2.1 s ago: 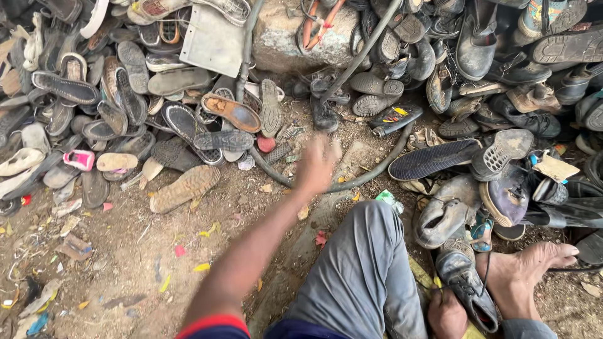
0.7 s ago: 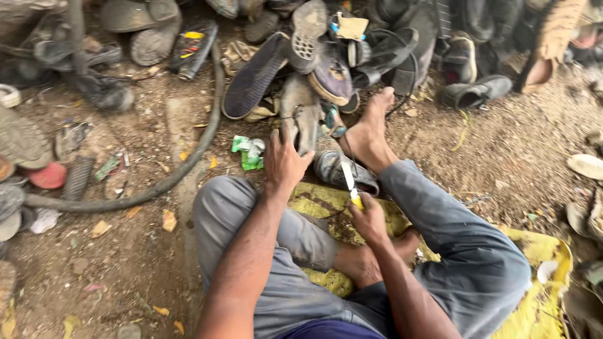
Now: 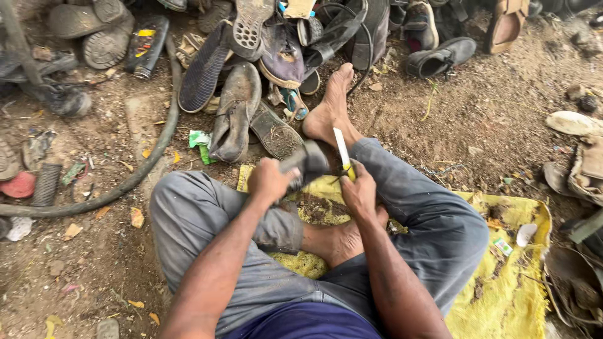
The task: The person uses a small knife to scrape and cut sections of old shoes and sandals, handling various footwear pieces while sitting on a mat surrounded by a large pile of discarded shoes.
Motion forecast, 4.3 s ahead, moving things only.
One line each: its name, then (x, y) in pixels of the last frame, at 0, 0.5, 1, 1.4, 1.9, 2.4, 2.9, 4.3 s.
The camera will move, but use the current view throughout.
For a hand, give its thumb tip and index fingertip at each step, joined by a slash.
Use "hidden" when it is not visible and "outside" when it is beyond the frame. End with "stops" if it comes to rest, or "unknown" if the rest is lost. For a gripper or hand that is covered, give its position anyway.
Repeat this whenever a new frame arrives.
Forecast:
yellow-handled knife: (344, 155) (330, 179) (338, 168) (359, 170) (348, 175) (344, 175) (345, 179) (324, 183)
black shoe with red-tagged sole: (301, 168) (274, 170) (283, 168) (312, 190) (320, 171) (323, 163) (332, 157) (333, 149)
left hand: (299, 178)/(278, 176) (301, 176)/(295, 179) (269, 166)/(266, 168) (300, 174)/(297, 173) (308, 177)/(306, 174) (309, 166)/(309, 167) (320, 170)/(318, 170) (321, 164)/(320, 164)
right hand: (348, 178)/(351, 160) (341, 198)/(343, 189) (339, 185)/(344, 182) (353, 187)/(355, 185) (345, 199)/(349, 202) (346, 190)/(352, 183) (350, 194)/(356, 191) (329, 196)/(331, 199)

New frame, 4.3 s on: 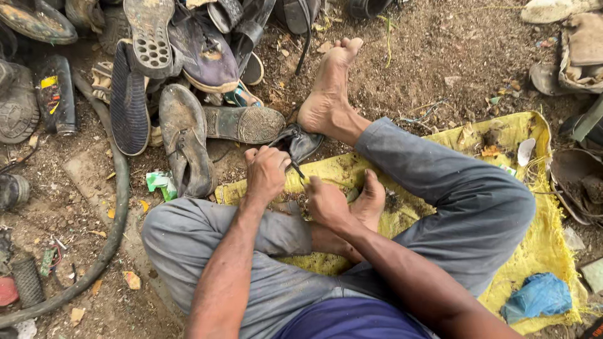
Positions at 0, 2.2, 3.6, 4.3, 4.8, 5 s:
yellow-handled knife: (301, 175) (337, 187) (328, 193) (319, 176) (310, 166) (308, 163)
black shoe with red-tagged sole: (294, 148) (325, 139) (346, 161) (299, 162) (291, 170) (291, 164)
left hand: (289, 161)/(288, 160) (344, 161)/(337, 159) (323, 167)/(321, 168) (304, 155)/(301, 152) (299, 145)/(296, 144) (296, 143)/(292, 142)
right hand: (310, 188)/(314, 189) (334, 194)/(338, 197) (327, 206)/(323, 217) (318, 182)/(324, 196) (315, 178)/(312, 187) (311, 175)/(308, 184)

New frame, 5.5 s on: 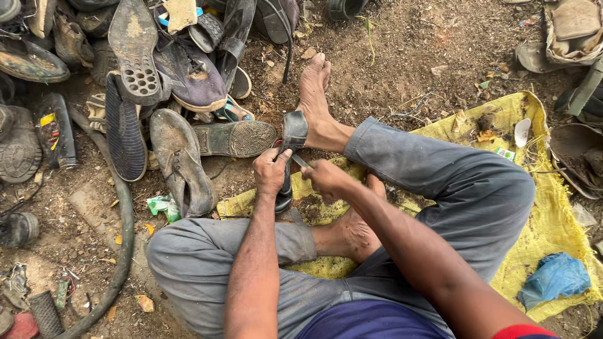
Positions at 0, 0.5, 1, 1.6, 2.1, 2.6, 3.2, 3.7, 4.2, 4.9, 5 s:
yellow-handled knife: (301, 163) (292, 175) (300, 217) (321, 202) (315, 224) (324, 189) (292, 170) (294, 183) (330, 207) (299, 154) (289, 157)
black shoe with red-tagged sole: (285, 174) (283, 179) (285, 181) (310, 192) (307, 188) (278, 191) stops
black leather shoe upper: hidden hidden hidden hidden hidden (271, 179) (275, 176) (275, 189) (267, 207) (272, 201) (275, 198)
left hand: (290, 151)/(286, 151) (284, 149)/(276, 162) (292, 177)/(277, 164) (307, 153)/(307, 152) (275, 156)/(283, 148) (277, 173)/(254, 165) (283, 171)/(269, 179) (278, 186)/(267, 195) (271, 199)/(253, 204) (280, 190)/(258, 191) (278, 185)/(263, 190)
right hand: (305, 169)/(306, 181) (295, 184)/(303, 198) (303, 223)/(310, 237) (319, 203)/(319, 213) (313, 239)/(319, 235) (338, 210)/(332, 194) (311, 187)/(296, 163) (307, 195)/(293, 184) (350, 225)/(334, 209) (309, 177)/(320, 181) (303, 180)/(311, 183)

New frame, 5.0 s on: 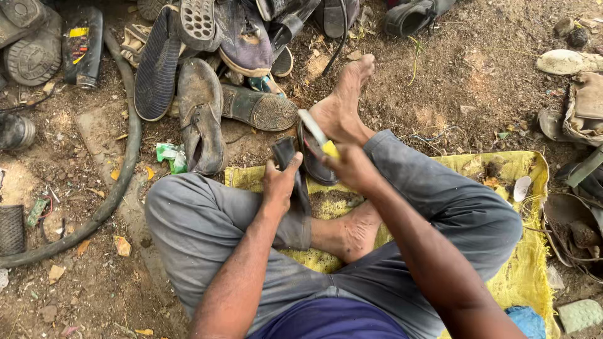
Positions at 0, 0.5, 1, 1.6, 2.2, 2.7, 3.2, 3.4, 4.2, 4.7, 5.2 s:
yellow-handled knife: (318, 135) (339, 149) (351, 158) (317, 101) (296, 66) (336, 142) (175, 21) (224, 104) outside (262, 125) (373, 116)
black shoe with red-tagged sole: (317, 158) (317, 158) (317, 158) (330, 142) (249, 129) (277, 143) (214, 128) (223, 127) (218, 127) (239, 155) (225, 173)
black leather shoe upper: (290, 169) (276, 165) (295, 164) hidden hidden hidden hidden hidden hidden hidden hidden
red-edged insole: (316, 149) (295, 151) (333, 164) hidden hidden hidden hidden hidden hidden hidden hidden
small turquoise sandal: (267, 86) (267, 86) (267, 86) (267, 86) (278, 86) (297, 125) (237, 113) hidden hidden hidden hidden
grey sole with honeycomb heel: (198, 19) (198, 19) (198, 19) (198, 19) (198, 19) (198, 19) outside (205, 36) (247, 109) (237, 93) (222, 128)
tan sandal piece with blue strap: outside outside outside outside outside outside outside outside outside (265, 129) (244, 138)
small cream and grey sole: outside outside outside outside outside outside outside outside (272, 15) (290, 110) (332, 145)
left hand: (299, 157)/(279, 160) (293, 165)/(283, 155) (318, 191)/(288, 157) (349, 177)/(349, 171) (264, 135)/(253, 121) (288, 152)/(294, 134) (181, 110)/(177, 106) (181, 111)/(189, 106) (238, 114)/(198, 113) (234, 125)/(216, 112) (232, 136)/(219, 120)
right hand: (325, 160)/(329, 166) (321, 165)/(320, 172) (322, 178)/(323, 163) (368, 130)/(375, 118) (293, 85)/(296, 82) (318, 162)/(323, 155) (202, 41)/outside (249, 110)/(235, 65) outside (266, 152)/(279, 112) (346, 141)/(335, 129)

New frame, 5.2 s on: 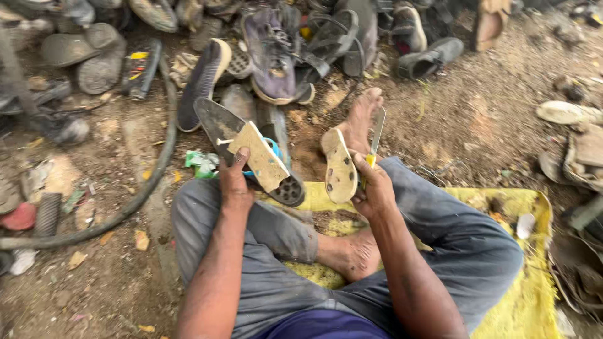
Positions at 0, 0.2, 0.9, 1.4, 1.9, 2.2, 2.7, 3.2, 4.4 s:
yellow-handled knife: (376, 139) (361, 162) (410, 143) (374, 126) (365, 129) (374, 158) (351, 164) (362, 155) (327, 173)
black shoe with red-tagged sole: (251, 182) (247, 185) (229, 200) hidden hidden hidden hidden hidden hidden
grey sole with honeycomb heel: (240, 146) (246, 142) (198, 174) hidden hidden hidden hidden hidden hidden
tan sandal piece with blue strap: (259, 156) (283, 170) (202, 155) hidden hidden hidden hidden hidden hidden
small cream and grey sole: (339, 166) (327, 175) hidden hidden hidden hidden hidden hidden hidden
dark green shoe: (273, 127) (273, 127) (273, 127) (273, 127) (265, 128) (270, 131) (269, 143) (312, 168) (309, 155)
left hand: (249, 153)/(238, 140) (274, 163)/(247, 153) (176, 203)/(191, 189) outside (266, 135)/(251, 132) (296, 152)/(274, 144) (262, 154)/(263, 157) (294, 164)/(290, 158) (311, 164)/(300, 162)
right hand: (352, 161)/(342, 151) (339, 172)/(331, 160) (383, 155)/(378, 150) (359, 140)/(353, 147) (356, 147)/(356, 149) (370, 174)/(364, 164) (349, 181)/(348, 188) (360, 172)/(358, 177) (333, 189)/(336, 190)

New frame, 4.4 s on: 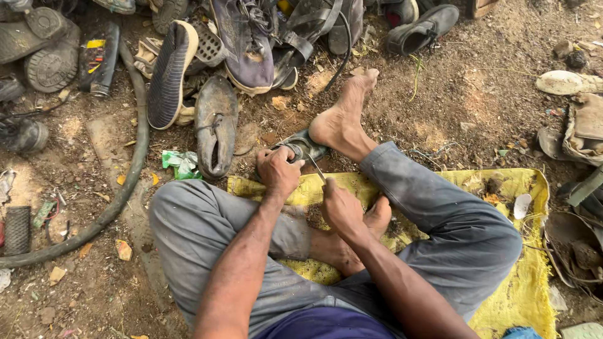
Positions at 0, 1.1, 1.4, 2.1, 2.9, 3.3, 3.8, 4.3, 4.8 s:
yellow-handled knife: (318, 170) (300, 175) (293, 175) (298, 207) (302, 209) (304, 210) (329, 209) (325, 206) (321, 204)
dark green shoe: (300, 151) (303, 150) (304, 152) (313, 156) (324, 188) (325, 165) (329, 162) (334, 169) (341, 166)
left hand: (302, 161)/(290, 161) (299, 161)/(288, 159) (297, 162)/(286, 160) (309, 180)/(301, 169) (339, 208)/(335, 199) (330, 177)/(322, 170) (342, 196)/(340, 189) (352, 195)/(350, 186) (353, 184)/(354, 176)
right hand: (325, 188)/(329, 188) (298, 182)/(301, 189) (290, 181)/(292, 185) (302, 213)/(296, 219) (312, 232)/(310, 239) (297, 215)/(296, 222) (325, 211)/(321, 219) (319, 213)/(316, 224) (313, 206)/(308, 218)

